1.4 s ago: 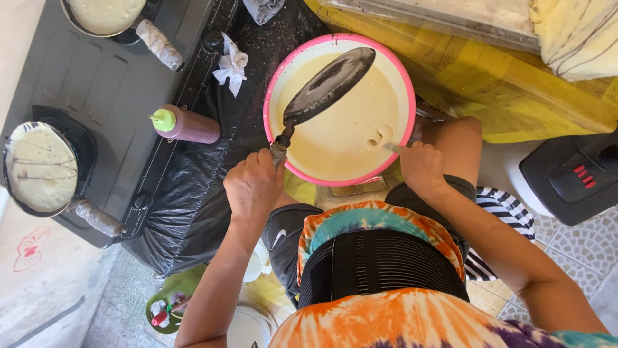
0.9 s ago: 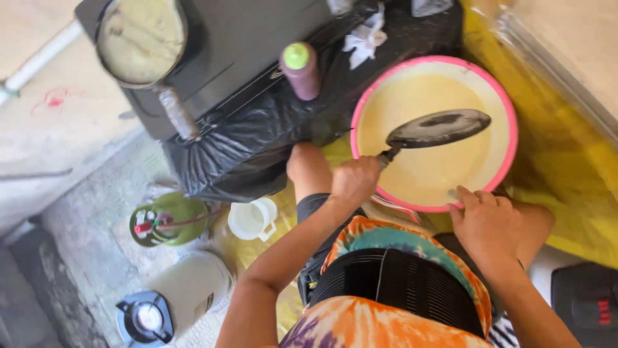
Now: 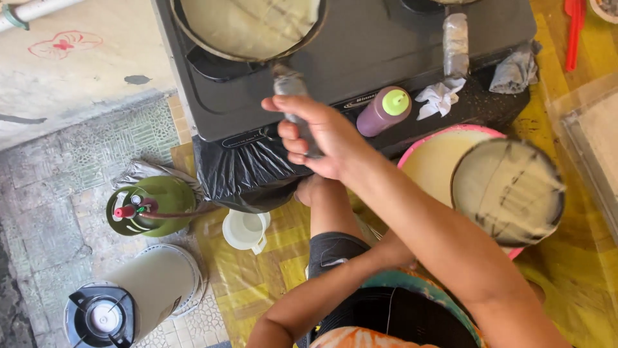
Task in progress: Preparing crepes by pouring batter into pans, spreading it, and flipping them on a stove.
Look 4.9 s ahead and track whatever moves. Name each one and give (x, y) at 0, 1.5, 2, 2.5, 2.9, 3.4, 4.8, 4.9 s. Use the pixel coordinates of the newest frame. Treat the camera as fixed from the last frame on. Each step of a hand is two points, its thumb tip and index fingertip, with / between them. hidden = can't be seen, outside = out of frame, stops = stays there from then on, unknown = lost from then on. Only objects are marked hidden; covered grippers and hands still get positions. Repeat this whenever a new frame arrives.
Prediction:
black crepe pan with wrapped handle: (507, 191) hidden hidden (229, 29) stops
black crepe pan with wrapped handle: (249, 19) outside outside (491, 95) (245, 122) (427, 183) (359, 112) (415, 140)
squeeze bottle with green cap: (383, 111) (383, 111) (383, 111) (381, 112) (380, 113) (484, 247) (367, 102) (361, 94)
right hand: (278, 96)/(267, 103) outside outside (534, 232)/(481, 233) (352, 134)/(405, 96) (454, 253)/(474, 224) (410, 173)/(417, 154) (439, 222)/(447, 214)

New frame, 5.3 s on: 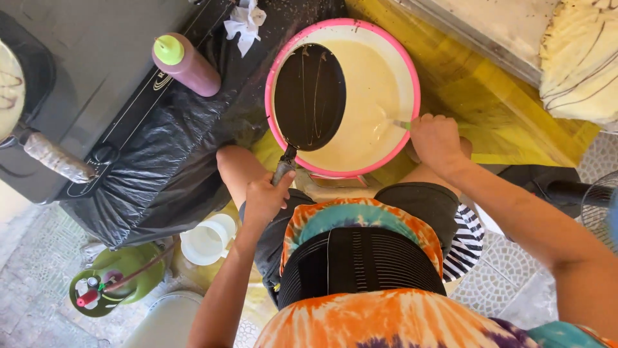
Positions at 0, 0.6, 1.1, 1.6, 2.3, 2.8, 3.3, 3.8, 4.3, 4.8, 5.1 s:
black crepe pan with wrapped handle: (310, 97) (325, 78) (310, 73) (305, 37) (399, 94) (430, 66) (439, 51) (339, 82) (355, 93) (354, 88) (323, 103)
ladle with green handle: (401, 124) (419, 106) (411, 68) (413, 87) (435, 104) (510, 49) (536, 66) (436, 112) (388, 149) (405, 167) (405, 167)
left hand: (294, 176)/(285, 198) (299, 138)/(294, 159) (284, 135)/(293, 154) (319, 147)/(319, 149) (351, 150)/(341, 170) (383, 183)/(379, 188) (370, 169)/(364, 174) (300, 148)/(277, 155) (296, 153)/(281, 163) (305, 147)/(289, 162) (306, 163)/(292, 171)
right hand: (424, 130)/(423, 130) (469, 131)/(471, 112) (456, 113)/(457, 81) (486, 133)/(485, 105) (480, 144)/(489, 122) (567, 115)/(574, 72) (592, 139)/(615, 102) (470, 146)/(474, 125) (405, 167)/(400, 164) (401, 151)/(415, 142) (297, 55)/(291, 38)

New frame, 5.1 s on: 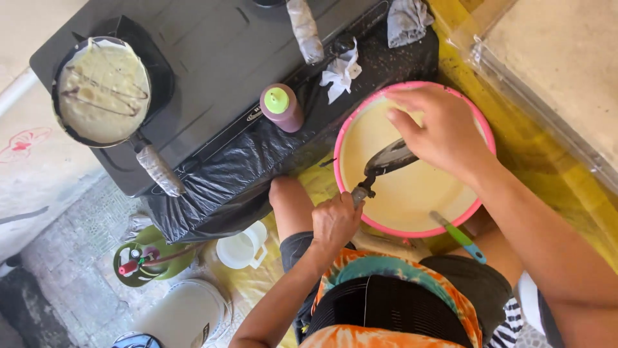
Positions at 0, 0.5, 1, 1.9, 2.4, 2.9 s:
black crepe pan with wrapped handle: (396, 155) (396, 133) outside outside stops
black crepe pan with wrapped handle: (295, 10) outside (579, 41) outside outside (189, 122)
crepe with chocolate stripes: outside outside (579, 39) outside outside hidden
left hand: (359, 201)/(345, 206) (363, 203)/(362, 218) (282, 9)/(297, 27) (340, 176)/(359, 192) (539, 237)/(519, 189) (298, 252)/(290, 227)
right hand: (395, 117)/(393, 99) outside (609, 215)/(565, 185) outside outside/(558, 213) (342, 155)/(346, 154)

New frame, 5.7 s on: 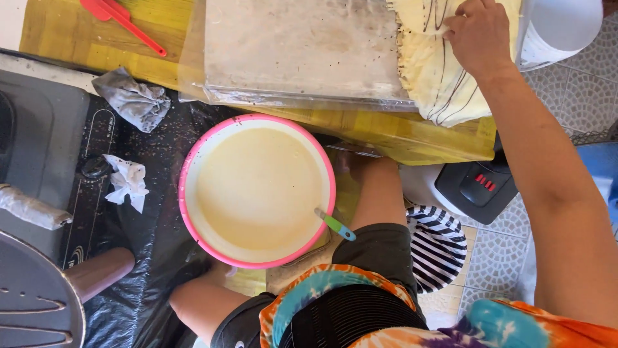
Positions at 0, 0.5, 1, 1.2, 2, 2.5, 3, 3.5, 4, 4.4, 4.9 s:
black crepe pan with wrapped handle: hidden hidden hidden (41, 257) (208, 194) (221, 181) (199, 182) (184, 160) (250, 177) (255, 163) (219, 171)
ladle with green handle: (332, 223) (332, 223) (332, 223) (332, 223) (299, 176) (275, 203) (233, 198) (219, 232) (269, 186) (297, 154) (314, 171)
crepe with chocolate stripes: (449, 17) (439, 10) (457, 16) (436, 28) stops
right hand: (449, 29)/(446, 24) (449, 4)/outside (441, 32)/(443, 27) (431, 41)/(437, 30) (350, 158)/(351, 153) (350, 188)/(341, 167) (321, 181)/(299, 164) (322, 212)/(295, 195) (338, 191)/(330, 168) (365, 181)/(363, 158) (363, 180)/(362, 162)

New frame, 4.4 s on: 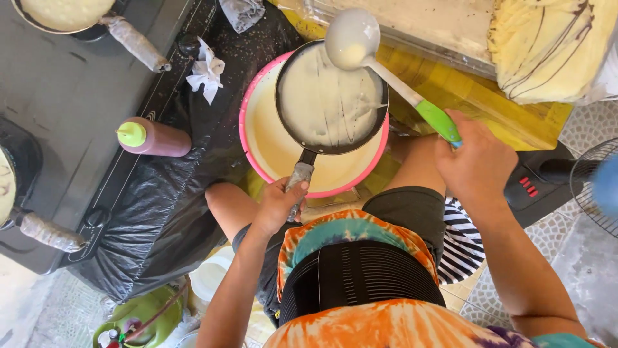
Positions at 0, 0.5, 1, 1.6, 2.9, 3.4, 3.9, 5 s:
black crepe pan with wrapped handle: (7, 189) (7, 189) (7, 189) (7, 189) outside (295, 73) (609, 40) (87, 152)
black crepe pan with wrapped handle: (331, 98) (291, 97) (304, 110) (308, 116) (41, 108) outside outside outside
ladle with green handle: (398, 85) (384, 125) (369, 157) (369, 168) hidden (381, 180) stops
left hand: (306, 181)/(301, 193) (268, 175)/(248, 186) (267, 177)/(246, 189) (276, 181)/(260, 191) (82, 215)/(104, 212) (33, 232)/(55, 222) (98, 242)/(101, 240) (267, 228)/(249, 212)
right hand: (443, 141)/(450, 118) (425, 151)/(428, 135) (399, 170)/(389, 157) (383, 177)/(382, 164) outside (374, 174)/(344, 168) (557, 129)/(575, 108) (242, 195)/(256, 219)

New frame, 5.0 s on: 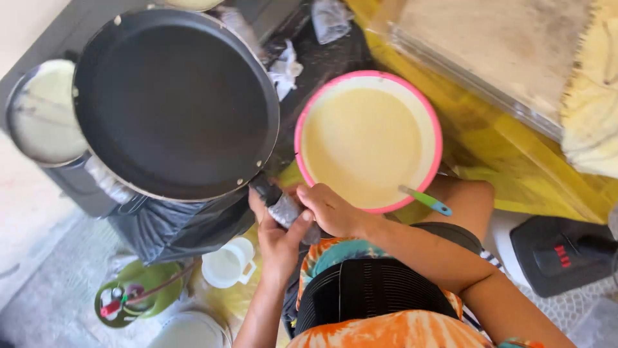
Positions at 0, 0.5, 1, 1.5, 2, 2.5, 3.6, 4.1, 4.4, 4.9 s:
black crepe pan with wrapped handle: (176, 104) (144, 191) (341, 164) (337, 152) (5, 190) (293, 120) (336, 117) (326, 111) (342, 88) (387, 142)
ladle with green handle: (424, 199) (424, 199) (424, 199) (424, 199) (408, 194) (393, 189) (396, 139) (401, 119) (414, 145) (429, 152)
squeeze bottle with green cap: hidden (223, 123) (386, 151) (432, 186) (206, 131) (209, 121) stops
left hand: (310, 215)/(295, 197) (221, 271)/(221, 275) (323, 238)/(320, 244) (317, 229)/(312, 239) (175, 274)/(172, 267) (293, 216)/(281, 231) (305, 166)/(306, 185) (305, 187)/(319, 197) (334, 176)/(340, 185) (358, 179)/(350, 198)
right hand: (296, 178)/(300, 206) (210, 138)/(224, 105) (367, 178)/(383, 141) (400, 189)/(423, 162) (213, 153)/(206, 112) (407, 188)/(412, 181) (448, 166)/(445, 144) (457, 156)/(455, 130) (474, 187)/(472, 161) (470, 187)/(480, 167)

